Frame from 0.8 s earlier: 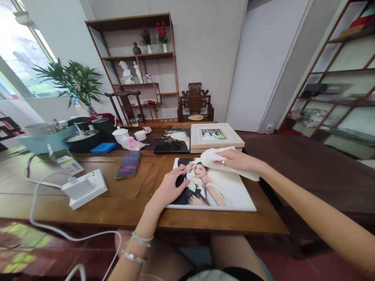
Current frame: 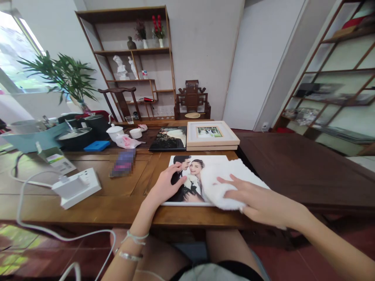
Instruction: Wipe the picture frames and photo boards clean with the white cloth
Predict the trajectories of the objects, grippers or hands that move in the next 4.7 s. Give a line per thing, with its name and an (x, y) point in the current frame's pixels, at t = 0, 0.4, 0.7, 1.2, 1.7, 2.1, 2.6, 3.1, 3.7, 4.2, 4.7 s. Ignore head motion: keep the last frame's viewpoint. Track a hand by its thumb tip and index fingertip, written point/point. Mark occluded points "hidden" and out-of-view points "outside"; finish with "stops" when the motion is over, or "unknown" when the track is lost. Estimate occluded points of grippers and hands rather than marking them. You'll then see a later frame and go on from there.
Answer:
white fluffy cloth: (230, 183) (225, 169) (218, 159) (222, 180) (219, 165) (222, 187) (217, 161) (213, 180) (210, 183) (206, 159) (210, 192)
left hand: (186, 177)/(185, 171) (186, 179)/(185, 170) (186, 178)/(184, 171) (185, 179)/(184, 170) (185, 178)/(184, 171) (181, 174)/(186, 167) (178, 172)/(182, 165) stops
right hand: (250, 207)/(222, 203) (232, 179)/(212, 174) (223, 172)/(207, 169) (236, 205)/(213, 199) (225, 181)/(204, 177) (241, 209)/(215, 208) (221, 176)/(203, 172) (226, 198)/(201, 197) (218, 206)/(196, 203) (206, 174)/(191, 170) (215, 218)/(193, 216)

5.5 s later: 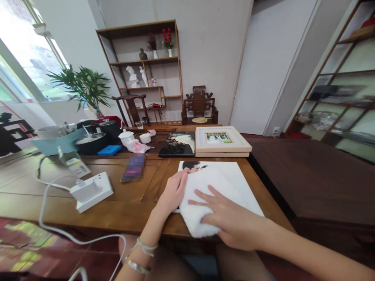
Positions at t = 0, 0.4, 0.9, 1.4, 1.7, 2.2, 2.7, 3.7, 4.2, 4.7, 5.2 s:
white fluffy cloth: (214, 199) (251, 187) (198, 162) (239, 168) (238, 167) (240, 199) (232, 164) (231, 164) (240, 201) (228, 169) (234, 217)
left hand: (187, 174)/(191, 171) (190, 181)/(193, 173) stops
right hand: (225, 228)/(198, 228) (266, 212)/(239, 202) (195, 167)/(187, 170) (240, 173)/(224, 169) (240, 178)/(224, 173) (255, 229)/(232, 225) (235, 177)/(219, 172) (232, 176)/(216, 170) (255, 233)/(228, 226) (230, 183)/(211, 178) (240, 248)/(216, 244)

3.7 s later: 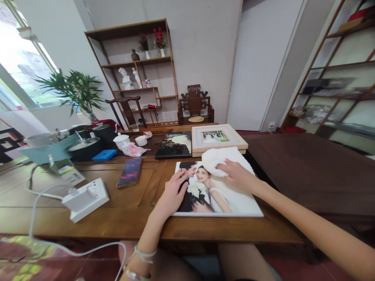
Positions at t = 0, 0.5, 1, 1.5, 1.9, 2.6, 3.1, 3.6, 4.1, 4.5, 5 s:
white fluffy cloth: (227, 163) (238, 201) (224, 168) (233, 217) (215, 173) (227, 207) (216, 172) (220, 206) (243, 180) (191, 164) (232, 165)
right hand: (229, 175)/(213, 171) (254, 233)/(227, 227) (227, 183)/(209, 179) (239, 249)/(216, 247) (219, 191)/(201, 186) (252, 239)/(222, 239) (214, 188)/(198, 185) (246, 237)/(217, 242) (235, 181)/(221, 181) (187, 170)/(181, 174) (237, 175)/(221, 173)

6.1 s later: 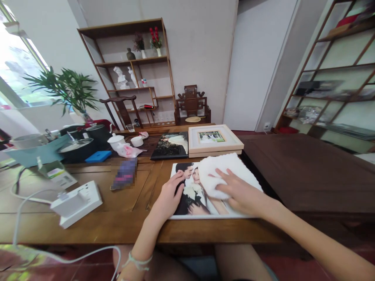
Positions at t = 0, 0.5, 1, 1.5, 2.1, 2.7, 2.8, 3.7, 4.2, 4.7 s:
white fluffy cloth: (227, 176) (223, 182) (226, 189) (220, 170) (221, 210) (212, 177) (215, 195) (209, 192) (229, 184) (195, 164)
right hand: (237, 200)/(215, 196) (237, 203)/(216, 199) (228, 216)/(208, 210) (222, 186)/(206, 181) (228, 243)/(207, 236) (211, 199)/(195, 193) (214, 223)/(196, 216) (208, 216)/(189, 212) (240, 204)/(220, 202) (189, 172)/(182, 174)

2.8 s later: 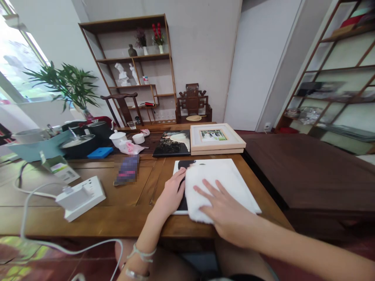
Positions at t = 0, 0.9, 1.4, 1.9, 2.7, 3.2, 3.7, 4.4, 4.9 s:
white fluffy cloth: (217, 191) (212, 188) (232, 181) (197, 161) (240, 215) (229, 162) (223, 191) (220, 199) (213, 171)
right hand: (217, 218)/(199, 212) (211, 212)/(192, 207) (243, 199)/(223, 198) (192, 169)/(184, 170) (256, 257)/(226, 251) (230, 175)/(214, 171) (232, 219)/(208, 211) (230, 229)/(206, 222) (215, 188)/(197, 184)

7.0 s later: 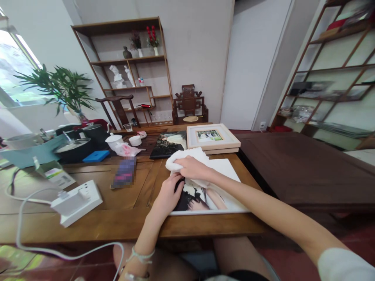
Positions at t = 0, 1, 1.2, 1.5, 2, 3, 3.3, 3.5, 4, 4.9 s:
white fluffy cloth: (189, 164) (228, 195) (224, 168) (224, 172) (219, 172) (211, 164) (211, 171) (216, 194) (215, 170) (218, 169)
right hand: (184, 171)/(176, 172) (244, 223)/(219, 216) (230, 182)/(215, 178) (228, 191)/(212, 186) (227, 188)/(209, 184) (211, 178)/(199, 177) (212, 187)/(196, 185) (222, 220)/(201, 218) (215, 187)/(200, 181) (223, 178)/(209, 179)

